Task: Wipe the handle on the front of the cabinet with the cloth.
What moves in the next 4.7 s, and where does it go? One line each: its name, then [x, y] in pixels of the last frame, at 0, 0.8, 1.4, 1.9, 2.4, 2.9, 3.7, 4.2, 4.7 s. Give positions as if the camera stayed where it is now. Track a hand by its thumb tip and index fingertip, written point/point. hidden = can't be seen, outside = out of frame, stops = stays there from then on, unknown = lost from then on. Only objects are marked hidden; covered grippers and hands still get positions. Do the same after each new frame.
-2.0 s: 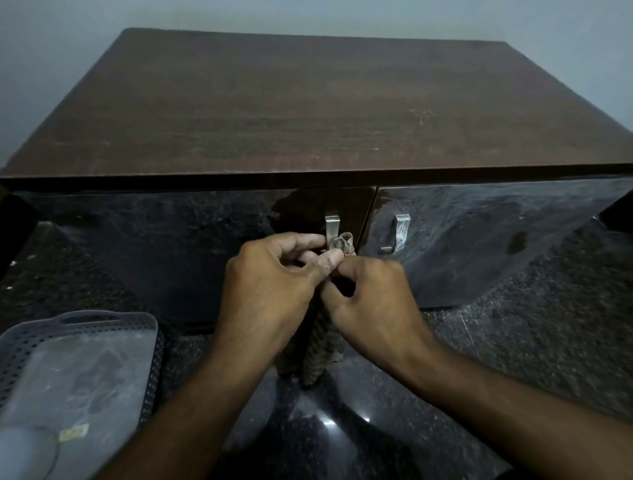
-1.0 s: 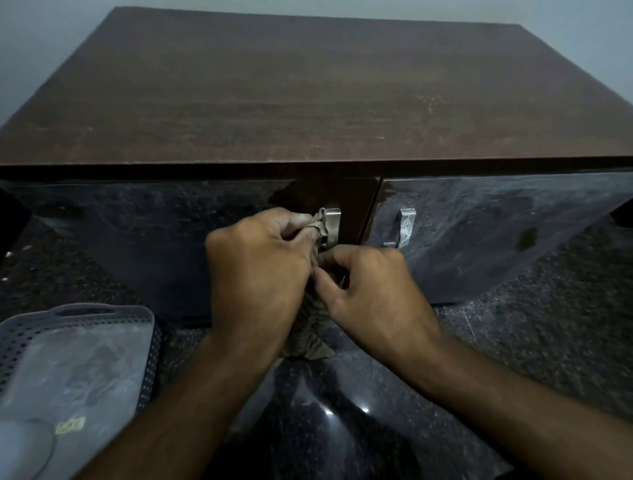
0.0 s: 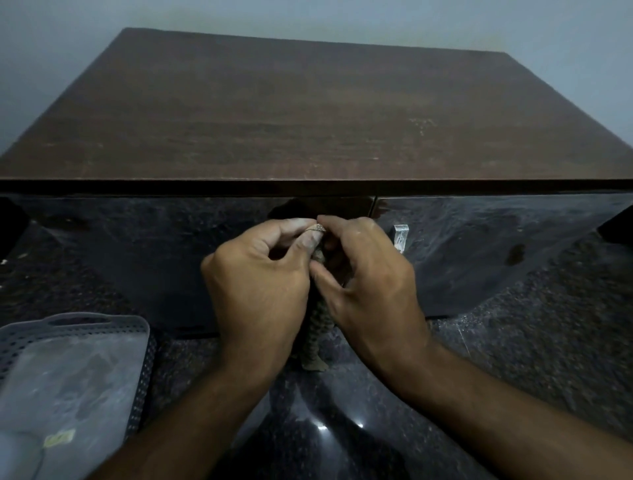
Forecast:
striped cloth: [318, 315] [332, 294] [328, 311] [323, 317] [326, 317] [308, 332] [313, 312] [321, 315] [313, 318]
left hand: [317, 228]/[318, 215] [322, 232]/[319, 212] [308, 220]/[307, 209] [303, 225]/[300, 211] [246, 240]/[263, 220] [238, 241]/[271, 221] [272, 243]/[298, 217] [310, 257]/[318, 245] [305, 266]/[306, 264]
right hand: [313, 257]/[323, 219] [351, 225]/[335, 211] [347, 252]/[349, 250] [340, 262]/[348, 274] [353, 248]/[355, 249] [307, 289]/[313, 290] [329, 258]/[328, 243] [338, 263]/[334, 242] [325, 269]/[325, 270]

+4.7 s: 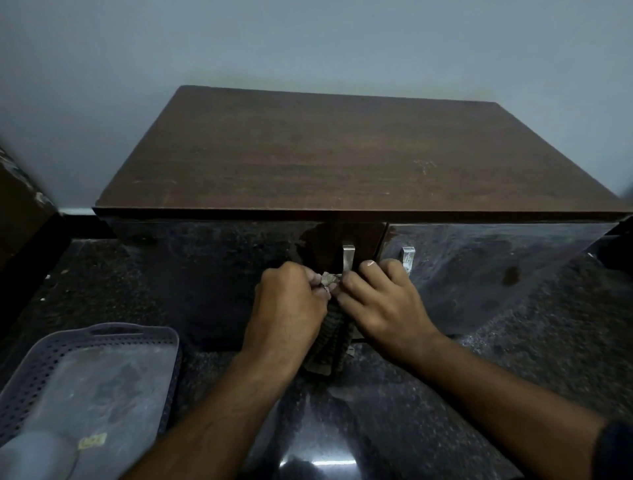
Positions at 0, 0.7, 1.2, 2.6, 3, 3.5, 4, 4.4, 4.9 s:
striped cloth: [333, 327] [346, 313] [336, 321] [341, 323] [346, 319] [347, 325] [335, 331] [348, 324] [374, 297]
left hand: [327, 281]/[327, 280] [341, 253]/[340, 245] [337, 271]/[338, 269] [340, 262]/[340, 264] [336, 255]/[337, 252] [335, 238]/[334, 239] [335, 251]/[332, 253] [347, 260]/[349, 260] [354, 270]/[354, 265]
right hand: [344, 284]/[343, 286] [360, 256]/[358, 243] [355, 276]/[352, 266] [361, 278]/[362, 278] [354, 264]/[355, 240] [348, 261]/[346, 245] [342, 294]/[341, 290] [358, 268]/[362, 272] [426, 219]/[429, 232]

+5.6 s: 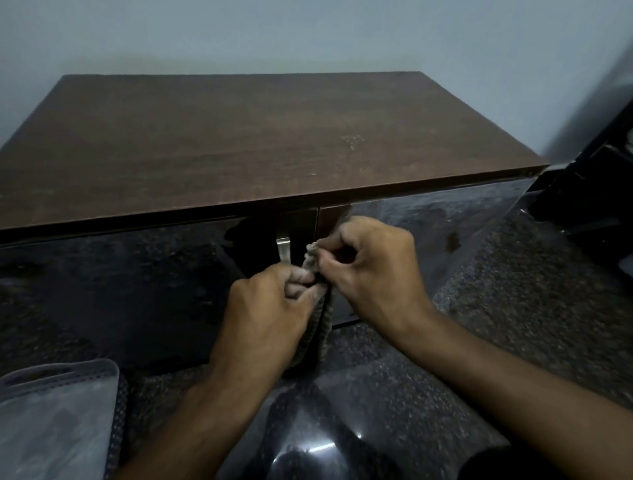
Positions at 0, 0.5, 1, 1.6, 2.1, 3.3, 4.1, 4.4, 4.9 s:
striped cloth: [320, 315] [322, 334] [336, 286] [352, 294] [332, 325] [329, 316] [353, 322] [341, 330] [355, 307]
left hand: [325, 284]/[318, 276] [317, 287]/[334, 287] [324, 267]/[323, 244] [322, 266]/[326, 242] [315, 262]/[327, 247] [306, 259]/[321, 240] [331, 273]/[340, 245] [322, 272]/[324, 237] [337, 277]/[338, 240]
right hand: [324, 250]/[330, 255] [340, 288]/[326, 262] [348, 233]/[354, 230] [369, 229]/[374, 231] [332, 296]/[326, 280] [330, 266]/[333, 269] [348, 275]/[364, 285] [339, 277]/[345, 281] [356, 255]/[357, 255]

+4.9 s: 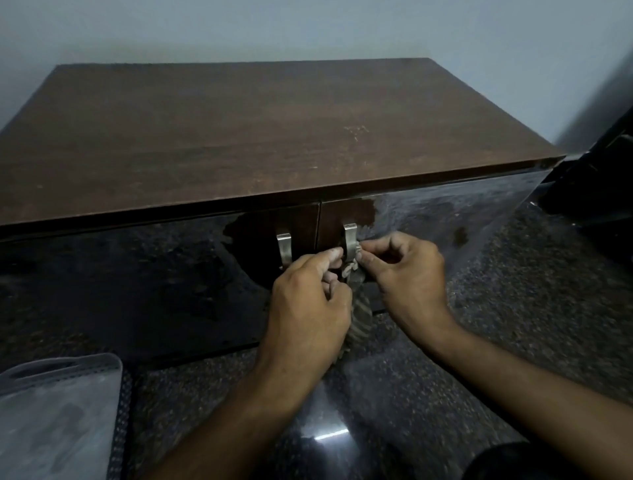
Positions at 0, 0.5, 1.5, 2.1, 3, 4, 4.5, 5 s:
striped cloth: [358, 305] [362, 300] [360, 301] [370, 277] [320, 324] [336, 341] [355, 304] [362, 288]
left hand: [339, 274]/[340, 236] [345, 278]/[349, 235] [327, 272]/[331, 230] [346, 289]/[338, 233] [291, 254]/[302, 227] [316, 286]/[333, 278] [336, 259]/[334, 241] [331, 270]/[334, 231]
right hand: [359, 251]/[360, 250] [356, 245]/[361, 248] [361, 241]/[381, 241] [381, 216]/[384, 216] [321, 277]/[319, 283] [316, 277]/[320, 275] [362, 263]/[365, 258] [360, 232]/[363, 228]

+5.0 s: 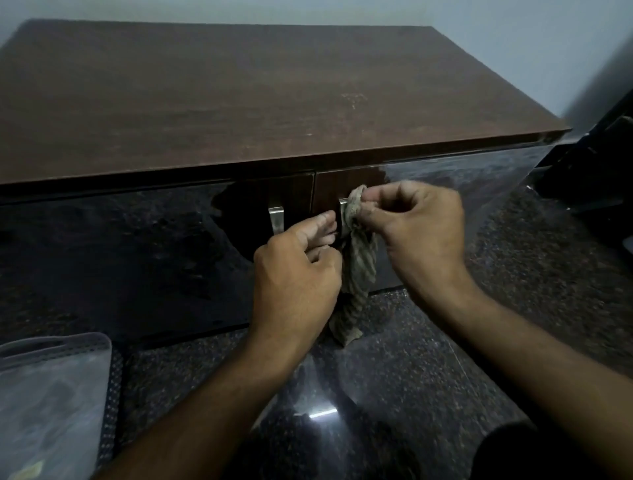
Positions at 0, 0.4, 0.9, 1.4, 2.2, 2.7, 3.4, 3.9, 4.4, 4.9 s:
striped cloth: [358, 265] [354, 275] [348, 285] [325, 315] [336, 233] [334, 322] [361, 254] [337, 297] [333, 271] [345, 296]
left hand: [326, 245]/[330, 205] [331, 253]/[335, 201] [318, 250]/[322, 208] [325, 254]/[345, 225] [339, 234]/[343, 204] [326, 259]/[337, 198] [308, 254]/[325, 199] [293, 252]/[311, 201] [301, 254]/[313, 208] [321, 272]/[332, 214]
right hand: [357, 207]/[360, 202] [361, 233]/[354, 216] [356, 238]/[349, 228] [313, 250]/[317, 220] [295, 275]/[314, 234] [334, 274]/[338, 271] [389, 180]/[388, 189] [353, 243]/[358, 251] [342, 219]/[349, 209] [332, 243]/[351, 247]

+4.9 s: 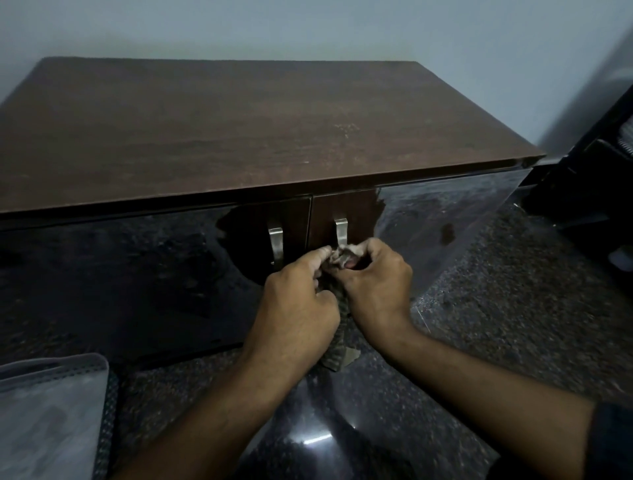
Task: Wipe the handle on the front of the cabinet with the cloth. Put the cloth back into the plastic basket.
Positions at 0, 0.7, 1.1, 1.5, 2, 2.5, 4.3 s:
striped cloth: [342, 312] [337, 283] [298, 279] [290, 288] [293, 288] [287, 269] [137, 399]
left hand: [320, 289]/[329, 234] [304, 275]/[318, 229] [240, 261]/[260, 229] [253, 260]/[267, 229] [241, 272]/[265, 252] [301, 338]/[281, 316] [102, 411]/[105, 382]
right hand: [329, 261]/[348, 265] [336, 236]/[348, 232] [294, 223]/[294, 218] [293, 241]/[288, 226] [301, 236]/[297, 234] [297, 219]/[302, 208] [165, 423]/[145, 385]

